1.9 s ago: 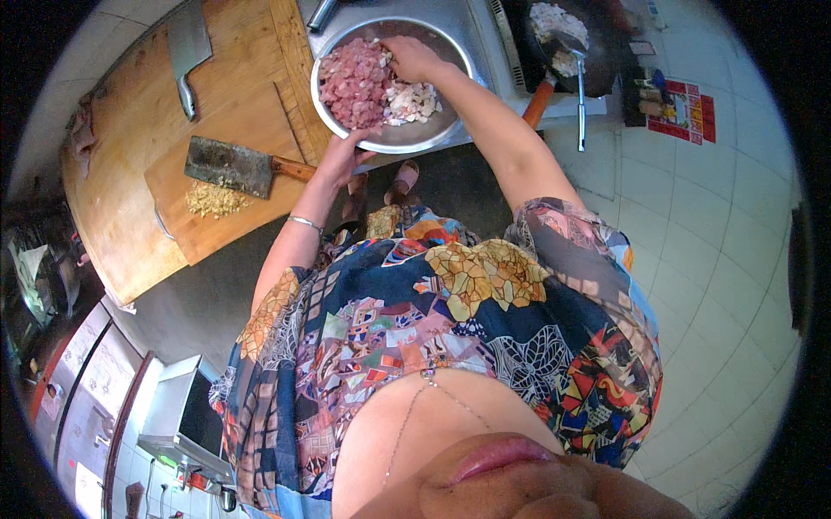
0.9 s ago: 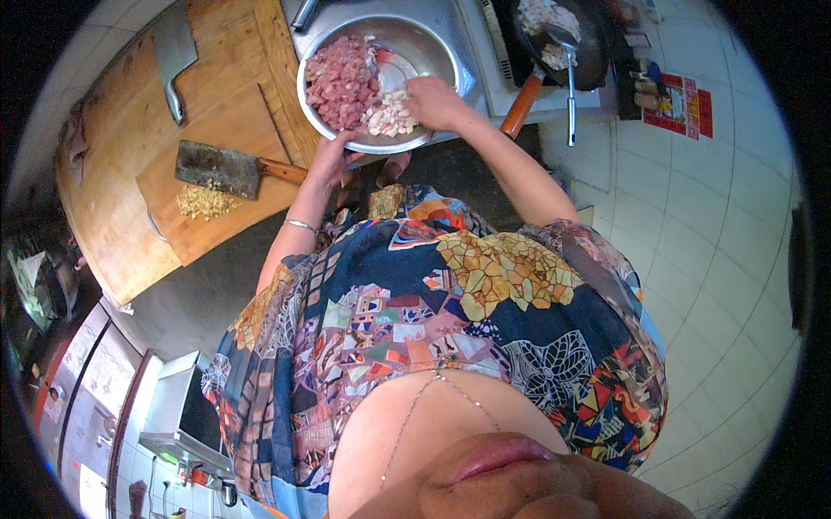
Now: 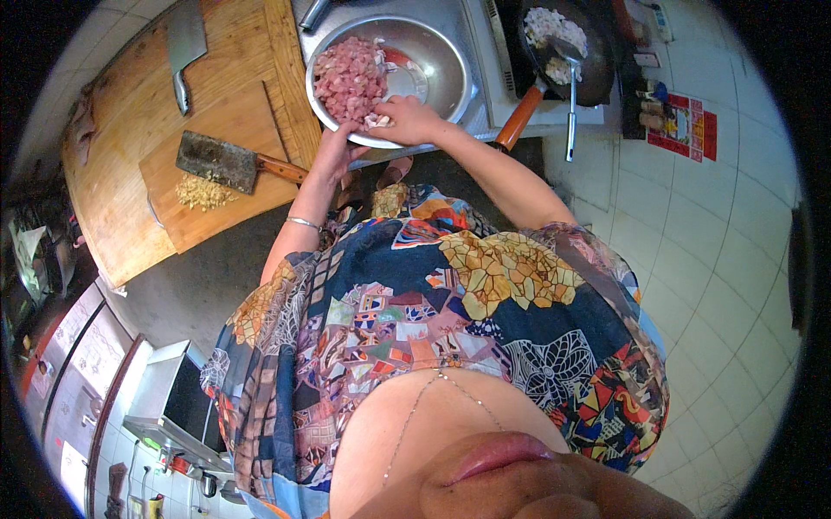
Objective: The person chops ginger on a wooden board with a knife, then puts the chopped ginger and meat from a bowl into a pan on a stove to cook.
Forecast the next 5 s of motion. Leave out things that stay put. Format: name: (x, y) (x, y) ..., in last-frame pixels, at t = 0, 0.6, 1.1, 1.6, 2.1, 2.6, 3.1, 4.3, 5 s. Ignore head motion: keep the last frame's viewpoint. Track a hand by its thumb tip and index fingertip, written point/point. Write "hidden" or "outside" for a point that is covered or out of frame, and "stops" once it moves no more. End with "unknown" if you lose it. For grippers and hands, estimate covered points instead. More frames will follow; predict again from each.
steel mixing bowl: (388, 80) (393, 81) (396, 80) (395, 85) (397, 85) (409, 83) stops
handful of diced white pork fat: (382, 119) (402, 117) (415, 85) (589, 45) hidden hidden hidden hidden hidden
left hand: (356, 124)/(359, 120) (354, 120)/(359, 115) (357, 123)/(361, 118) (353, 126)/(358, 127) (355, 125)/(359, 125) (365, 123)/(370, 118) stops
right hand: (376, 132)/(378, 110) (390, 115)/(381, 115) (411, 62)/(397, 68) (605, 32)/(589, 27) (430, 45)/(427, 33) (427, 70)/(421, 57) (411, 117)/(408, 105) (391, 136)/(392, 129) (604, 49)/(608, 46)

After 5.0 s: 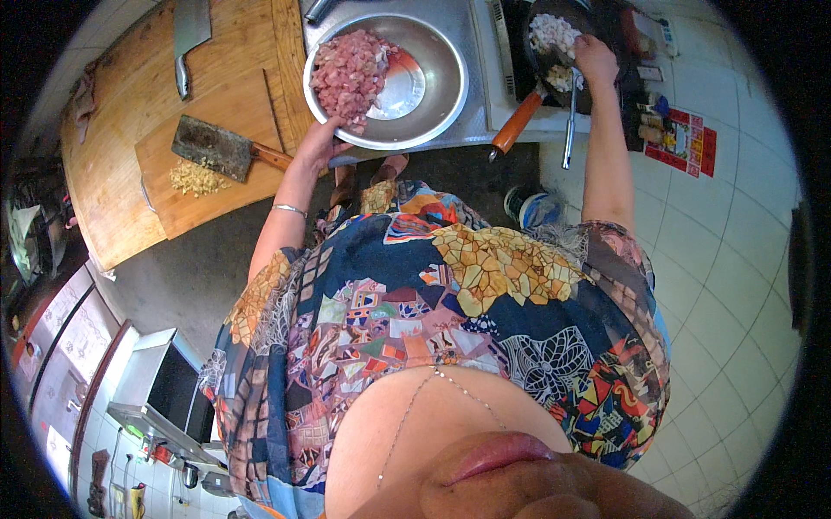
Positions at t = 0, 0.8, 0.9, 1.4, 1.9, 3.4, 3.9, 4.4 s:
steel mixing bowl: (386, 82) (394, 77) (401, 77) (396, 76) (399, 77) (424, 74) (426, 73) (435, 69)
left hand: (342, 118)/(349, 114) (352, 115)/(359, 111) (354, 116)/(361, 111) (351, 116)/(358, 110) (354, 116)/(360, 109) (362, 116)/(368, 111) (363, 118)/(369, 112) (370, 117)/(376, 114)
right hand: (580, 35)/(583, 32) (390, 99)/(391, 92) (389, 99)/(390, 92) (374, 98)/(384, 88) (392, 106)/(395, 98) (416, 46)/(415, 39) (406, 56)/(411, 41) (447, 67)/(446, 67)

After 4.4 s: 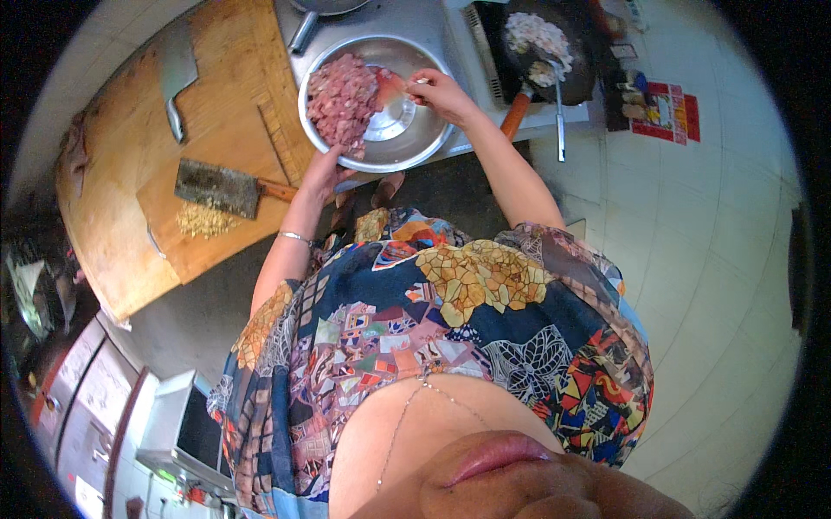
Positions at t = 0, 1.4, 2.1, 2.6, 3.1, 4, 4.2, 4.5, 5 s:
steel mixing bowl: (378, 103) (352, 91) stops
metal spatula: (558, 96) (510, 67) (525, 51) (516, 36) (517, 53) (546, 61) (524, 51) (533, 34) (533, 41)
left hand: (346, 147)/(351, 142) (298, 248)/(302, 245) (283, 267)/(285, 264) (286, 273)/(288, 272) (284, 262)/(287, 261) (285, 255)/(286, 254) (287, 256)/(290, 258) (283, 254)/(289, 275) (284, 248)/(282, 266)
right hand: (409, 84)/(408, 83) (515, 89)/(515, 81) (531, 69)/(529, 58) (514, 51)/(513, 43) (515, 67)/(515, 57) (560, 89)/(557, 77) (532, 74)/(531, 63) (533, 54)/(535, 45) (531, 60)/(533, 54)

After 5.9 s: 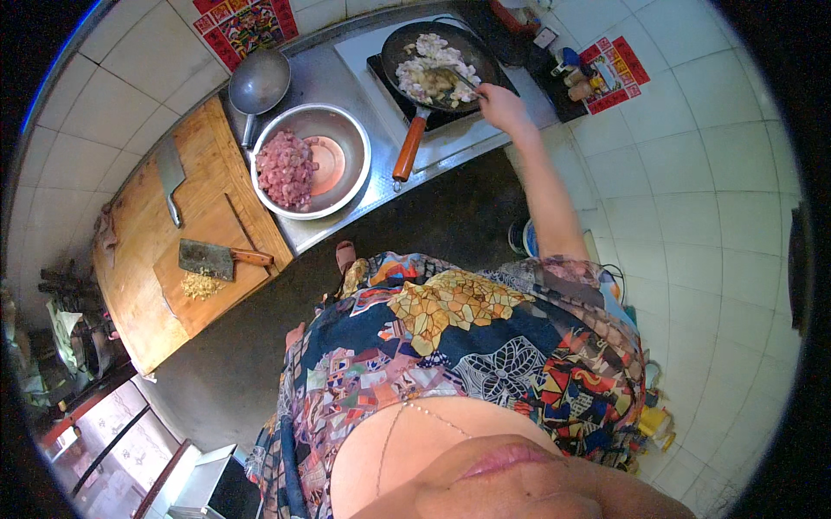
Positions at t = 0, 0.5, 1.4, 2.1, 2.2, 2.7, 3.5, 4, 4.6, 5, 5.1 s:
metal spatula: (466, 82) (471, 78) (498, 40) (482, 62) (478, 61) (484, 90) (493, 110) (537, 153) stops
cleaver with wooden handle: (217, 259) (217, 259) (217, 259) (217, 259) (217, 259) (217, 259) (217, 259) (217, 259) (307, 174) (283, 204) (287, 211)
left hand: (308, 330)/(304, 326) (305, 311)/(302, 318) (393, 354)/(391, 348) (290, 352)/(287, 354) (293, 353)/(292, 356) (325, 340)/(323, 341) (310, 331)/(311, 337) (274, 317)/(271, 316) (274, 256)/(229, 239) (284, 258)/(240, 245) (285, 263)/(244, 254)
right hand: (481, 100)/(480, 92) (484, 101)/(485, 90) (531, 60)/(530, 48) (534, 73)/(538, 67) (524, 77)/(527, 70) (510, 114)/(509, 103) (523, 117)/(520, 105) (373, 168)/(371, 159) (351, 180)/(355, 170) (330, 210)/(335, 199) (330, 216)/(333, 205)

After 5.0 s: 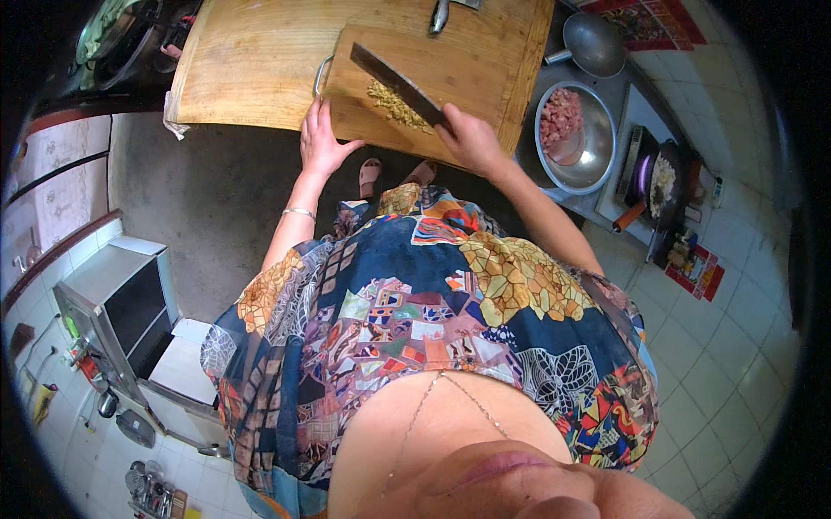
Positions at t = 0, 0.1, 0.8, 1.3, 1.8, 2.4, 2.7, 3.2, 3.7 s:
cleaver with wooden handle: (405, 90) (401, 99) (413, 82) (412, 83) (416, 86) (397, 94) (428, 77) (423, 80) (429, 72)
left hand: (361, 138)/(330, 97) (358, 143)/(327, 109) (334, 196)/(327, 191) (349, 130)/(334, 131) (354, 127)/(329, 127) stops
right hand: (441, 127)/(453, 121) (436, 132)/(446, 125) (446, 122)/(452, 114) (445, 118)/(450, 111) (447, 122)/(453, 115) (429, 128)/(436, 120) (454, 114)/(464, 108) (453, 119)/(460, 111) (458, 116)/(466, 107)

